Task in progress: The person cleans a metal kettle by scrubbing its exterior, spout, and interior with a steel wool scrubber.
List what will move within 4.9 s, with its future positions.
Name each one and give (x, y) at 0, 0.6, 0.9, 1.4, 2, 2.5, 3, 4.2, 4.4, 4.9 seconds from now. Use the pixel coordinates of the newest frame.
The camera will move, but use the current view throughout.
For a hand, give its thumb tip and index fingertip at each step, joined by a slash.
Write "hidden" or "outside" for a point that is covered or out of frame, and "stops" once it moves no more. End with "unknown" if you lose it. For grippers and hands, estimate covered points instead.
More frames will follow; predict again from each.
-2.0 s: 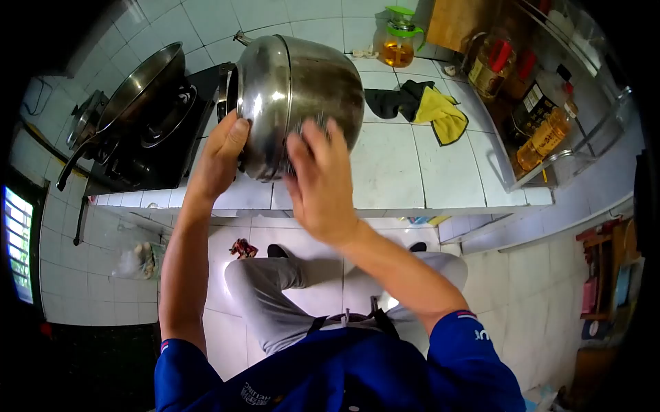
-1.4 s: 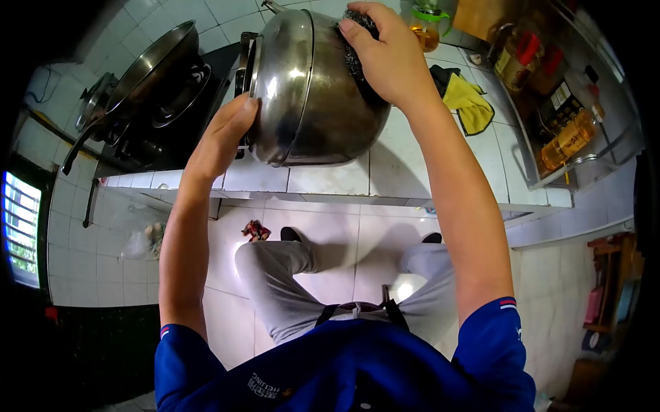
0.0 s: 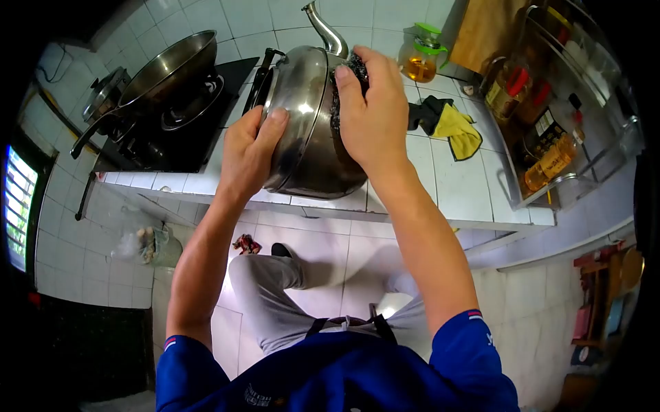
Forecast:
stainless steel kettle: (318, 122) (309, 119) (314, 113) (314, 119) (305, 116) (309, 111) (316, 106) (307, 123) (318, 111) (312, 130)
steel wool scrubber: (349, 88) (324, 126) (308, 158) (341, 90) (320, 111) (324, 116) (311, 138) (320, 98) (303, 144) (334, 94)
left hand: (278, 110)/(280, 133) (272, 115)/(277, 134) (271, 116)/(279, 135) (276, 121)/(280, 140) (272, 115)/(278, 135) (269, 115)/(275, 134) (274, 125)/(279, 140) (282, 89)/(289, 101) (281, 88)/(288, 96) (284, 96)/(291, 104)
right hand: (340, 81)/(352, 54) (315, 127)/(327, 88) (303, 169)/(306, 132) (333, 92)/(347, 61) (317, 117)/(326, 85) (315, 122)/(326, 91) (301, 157)/(302, 123) (311, 113)/(323, 74) (291, 164)/(291, 120) (318, 113)/(336, 68)

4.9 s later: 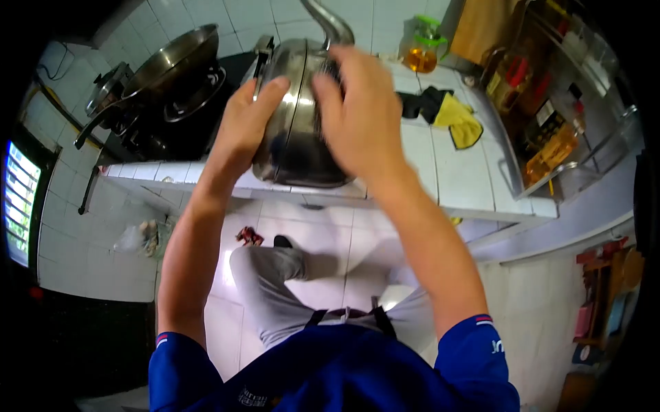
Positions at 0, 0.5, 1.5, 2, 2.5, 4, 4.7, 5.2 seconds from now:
stainless steel kettle: (309, 113) (315, 106) (320, 106) (321, 103) (308, 105) (307, 110) (304, 120) (307, 119)
steel wool scrubber: (330, 77) (302, 151) (361, 80) (336, 128) (360, 88) (384, 107) (354, 151) (360, 128)
left hand: (282, 80)/(289, 89) (276, 80)/(287, 89) (283, 72)/(287, 84) (281, 71)/(287, 81) (274, 66)/(287, 81) (261, 94)/(273, 74) (273, 53)/(285, 70) (269, 58)/(284, 75)
right hand: (315, 96)/(332, 52) (297, 152)/(303, 118) (347, 79)/(365, 54) (321, 145)/(332, 112) (347, 79)/(363, 57) (371, 97)/(390, 78) (341, 162)/(367, 113) (350, 135)/(374, 84)

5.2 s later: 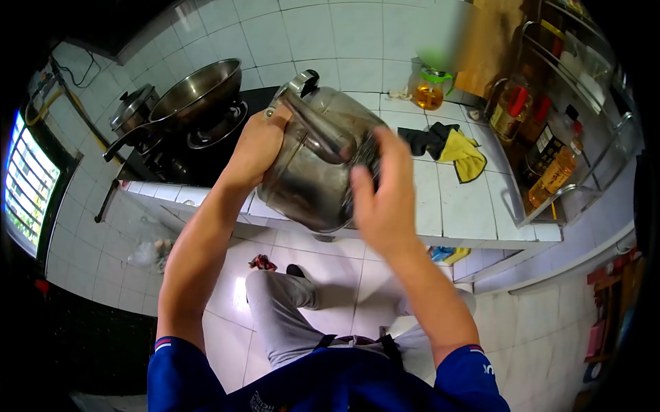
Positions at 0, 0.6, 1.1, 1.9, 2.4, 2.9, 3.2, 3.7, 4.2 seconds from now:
steel wool scrubber: (366, 167) (353, 173) (381, 136) (339, 150) (353, 145) (362, 133) (350, 145) (332, 160) (352, 146)
left hand: (289, 101)/(302, 117) (285, 103)/(300, 126) (310, 112)/(308, 139) (301, 111)/(305, 131) (299, 117)/(304, 136) (298, 104)/(307, 128) (299, 107)/(305, 127) (299, 114)/(305, 130) (299, 115)/(307, 128)
right hand: (358, 173)/(378, 129) (351, 185)/(358, 147) (374, 130)/(379, 104) (338, 164)/(331, 133) (338, 149)/(342, 126) (345, 132)/(348, 114) (334, 148)/(334, 124) (320, 169)/(313, 152) (335, 145)/(337, 128)

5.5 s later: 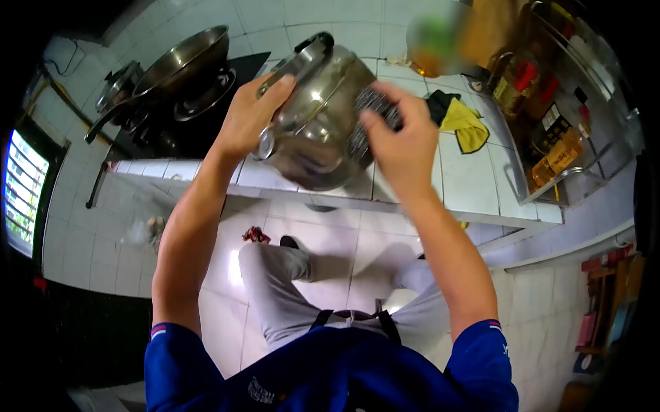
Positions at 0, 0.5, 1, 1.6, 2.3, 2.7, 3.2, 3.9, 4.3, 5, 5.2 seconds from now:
stainless steel kettle: (320, 115) (324, 113) (319, 112) (322, 113) (322, 113) (317, 109) (315, 108) (304, 111) (314, 118) (340, 114) (345, 108)
steel wool scrubber: (374, 118) (356, 133) (351, 140) (354, 146) (355, 143) (346, 143) (339, 138) (340, 125) (393, 116) stops
left hand: (288, 82)/(290, 97) (283, 76)/(288, 89) (281, 88)/(288, 98) (278, 86)/(286, 100) (275, 85)/(285, 100) (264, 81)/(274, 101) (260, 81)/(278, 97) (244, 82)/(266, 94) (229, 103)/(271, 103) (280, 96)/(294, 106) (287, 89)/(294, 110)
right hand: (365, 118)/(376, 92) (345, 138)/(351, 110) (342, 139)/(349, 113) (347, 138)/(355, 116) (347, 140)/(355, 120) (340, 139)/(347, 118) (333, 138)/(335, 119) (331, 120)/(337, 97) (377, 107)/(398, 85) (388, 111)/(401, 78) (381, 115)/(394, 80)

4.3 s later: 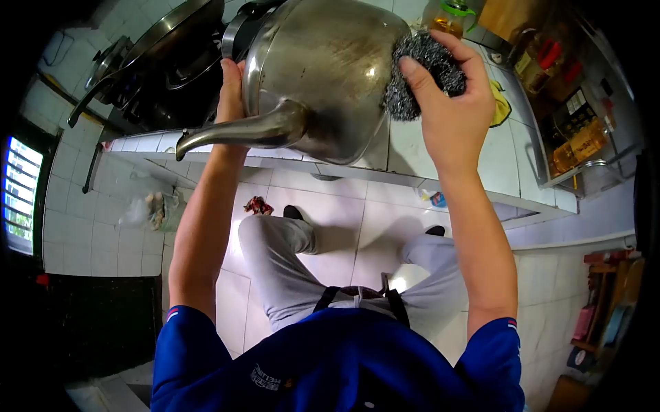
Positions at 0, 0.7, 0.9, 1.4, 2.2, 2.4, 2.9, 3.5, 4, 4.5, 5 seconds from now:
stainless steel kettle: (322, 76) (355, 69) (361, 63) (364, 57) (380, 59) (376, 57) (378, 64) (374, 61) (376, 57) (373, 59) (380, 55)
steel wool scrubber: (423, 74) (424, 72) (422, 77) (422, 78) (374, 107) (380, 96) (401, 81) (399, 60) (386, 96) (404, 44) (375, 118)
left hand: (220, 62)/(271, 60) (281, 47)/(298, 60) (289, 39)/(297, 65) (291, 39)/(298, 67) (319, 48)/(310, 80) (314, 50)/(303, 82) (319, 54)/(310, 84) (317, 51)/(309, 81) (322, 56)/(313, 83) (316, 52)/(306, 83) (322, 50)/(312, 82)
right hand: (404, 61)/(429, 39) (416, 68)/(433, 30) (408, 72)/(425, 32) (411, 73)/(432, 41) (364, 98)/(370, 50) (374, 75)/(389, 31) (401, 67)/(412, 31) (401, 48)/(395, 16) (388, 82)/(381, 48) (404, 35)/(401, 8) (383, 105)/(365, 74)

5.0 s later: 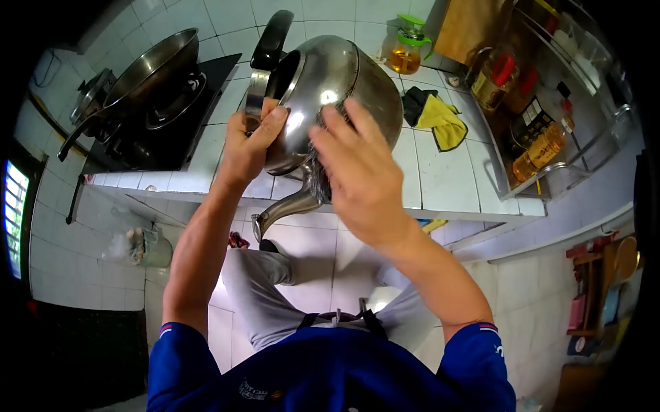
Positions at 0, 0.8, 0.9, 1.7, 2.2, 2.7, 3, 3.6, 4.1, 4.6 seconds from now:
stainless steel kettle: (330, 105) (325, 99) (318, 104) (331, 108) (326, 103) (322, 116) (322, 122) (322, 126) (315, 124) (334, 133)
steel wool scrubber: (324, 165) (316, 159) (340, 94) (356, 85) (324, 149) (367, 178) (362, 193) (353, 188) (358, 191) (374, 187)
left hand: (281, 105)/(273, 133) (279, 103)/(271, 131) (275, 101)/(275, 126) (282, 104)/(276, 128) (273, 102)/(269, 127) (283, 111)/(282, 114) (296, 142)/(303, 120) (300, 137)/(309, 109) (270, 96)/(244, 81) (327, 127)/(317, 89)
right hand: (332, 152)/(313, 129) (323, 146)/(308, 123) (341, 75)/(340, 52) (359, 68)/(360, 46) (325, 134)/(317, 107) (368, 168)/(376, 145) (364, 182)/(371, 164) (355, 180)/(362, 157) (359, 181)/(365, 159) (374, 175)/(379, 158)

